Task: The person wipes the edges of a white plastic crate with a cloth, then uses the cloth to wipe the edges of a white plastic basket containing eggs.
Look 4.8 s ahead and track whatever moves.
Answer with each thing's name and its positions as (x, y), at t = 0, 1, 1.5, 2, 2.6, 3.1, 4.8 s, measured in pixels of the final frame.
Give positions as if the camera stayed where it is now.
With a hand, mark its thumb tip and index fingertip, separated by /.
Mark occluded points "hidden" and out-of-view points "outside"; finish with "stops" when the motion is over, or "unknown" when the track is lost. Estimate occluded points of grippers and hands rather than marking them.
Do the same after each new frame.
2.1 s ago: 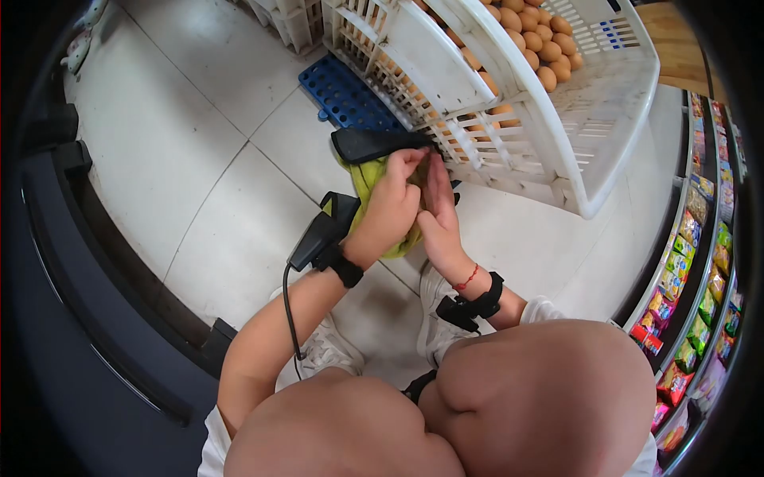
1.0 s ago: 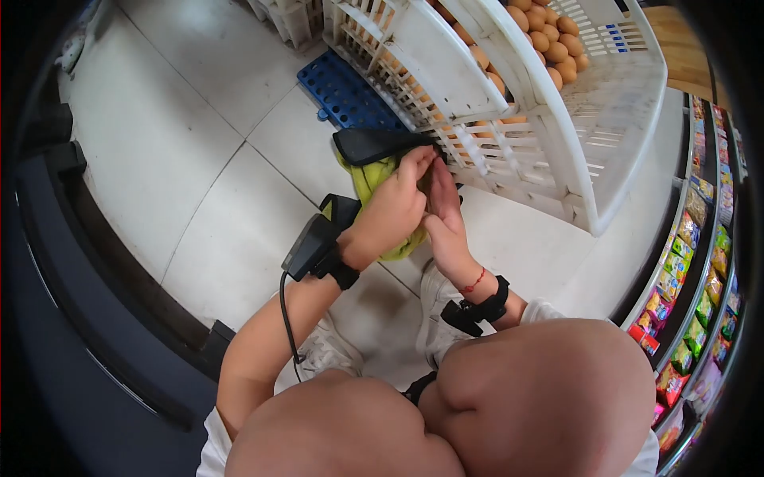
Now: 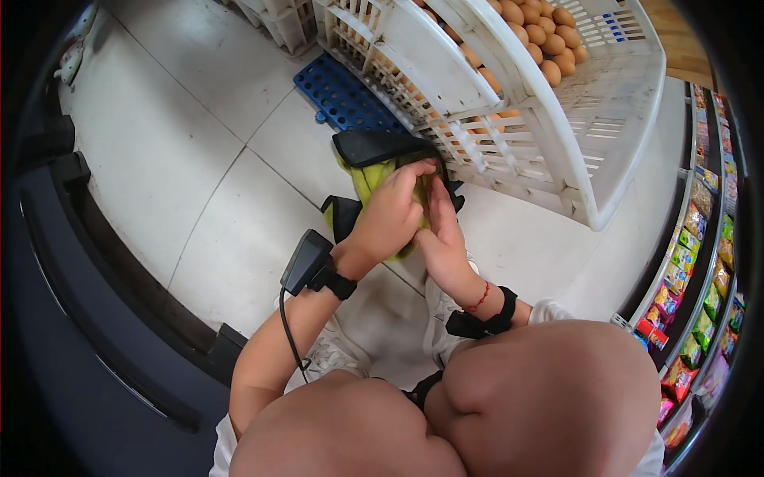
yellow-green and dark gray cloth: (375, 186) (375, 185) (374, 185) (373, 184) (374, 186) (374, 184) (333, 157)
left hand: (406, 199)/(426, 165) (415, 196)/(429, 155) (420, 195)/(432, 156) (417, 190)/(430, 152) (424, 198)/(436, 151) (415, 193)/(426, 147) (383, 151)/(387, 105)
right hand: (416, 230)/(433, 178) (426, 219)/(441, 166) (427, 222)/(439, 164) (429, 217)/(437, 162) (434, 219)/(437, 163) (426, 214)/(435, 161) (397, 170)/(399, 114)

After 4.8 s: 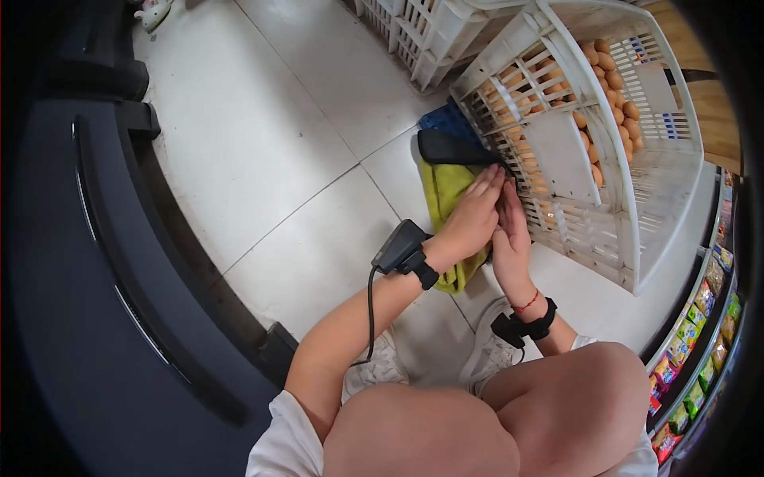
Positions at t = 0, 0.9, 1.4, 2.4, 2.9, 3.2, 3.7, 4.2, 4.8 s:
left hand: (489, 206)/(501, 169) (478, 184)/(495, 154) (480, 186)/(492, 149) (475, 182)/(489, 151) (478, 181)/(491, 149) (476, 179)/(488, 149) (477, 181)/(491, 149) (481, 184)/(492, 146) (486, 196)/(497, 149)
right hand: (505, 227)/(511, 180) (485, 204)/(501, 158) (494, 205)/(503, 162) (486, 204)/(493, 163) (489, 203)/(495, 160) (488, 204)/(496, 162) (492, 203)/(499, 164) (493, 211)/(500, 166) (504, 213)/(507, 173)

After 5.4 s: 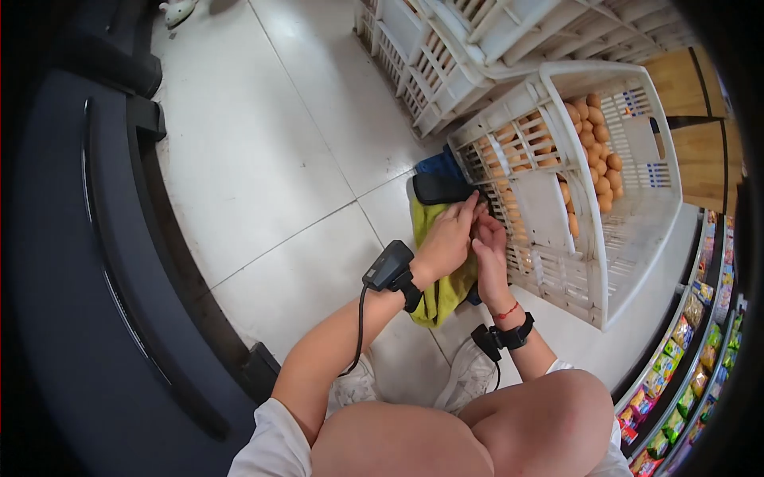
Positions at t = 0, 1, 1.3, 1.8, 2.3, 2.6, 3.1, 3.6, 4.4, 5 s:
left hand: (461, 233)/(475, 190) (470, 232)/(481, 186) (473, 232)/(485, 186) (469, 234)/(483, 186) (479, 239)/(490, 189) (482, 243)/(491, 189) (467, 243)/(471, 200) (463, 246)/(478, 216) (480, 216)/(479, 209) (476, 225)/(479, 207)
right hand: (475, 245)/(480, 213) (477, 241)/(480, 220) (474, 245)/(477, 225) (480, 242)/(481, 226) (492, 247)/(490, 230) (493, 249)/(492, 232) (462, 246)/(467, 231) (468, 269)/(470, 251) (478, 274)/(482, 249) (477, 255)/(484, 227)

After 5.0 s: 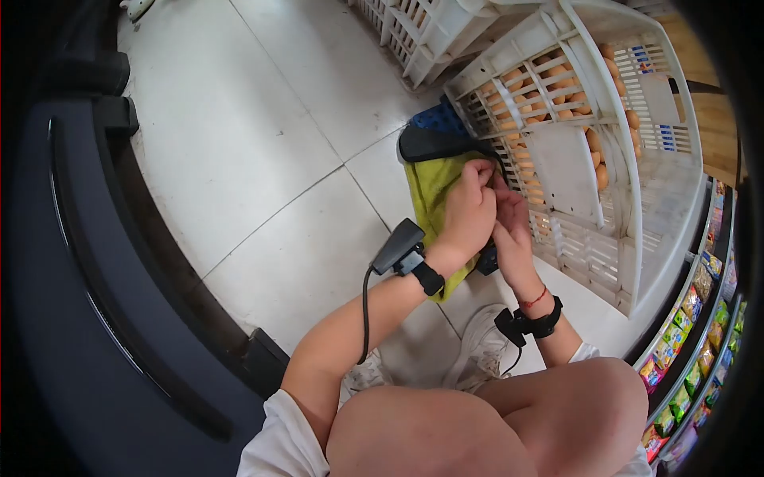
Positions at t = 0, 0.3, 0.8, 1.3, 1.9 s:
left hand: (484, 187)/(486, 166) (487, 182)/(488, 159) (499, 198)/(497, 166) (494, 196)/(488, 158) (490, 204)/(487, 163)
right hand: (487, 222)/(494, 190) (487, 228)/(495, 187) (529, 289)/(517, 270) (684, 364)/(681, 337) (729, 268)/(721, 256)

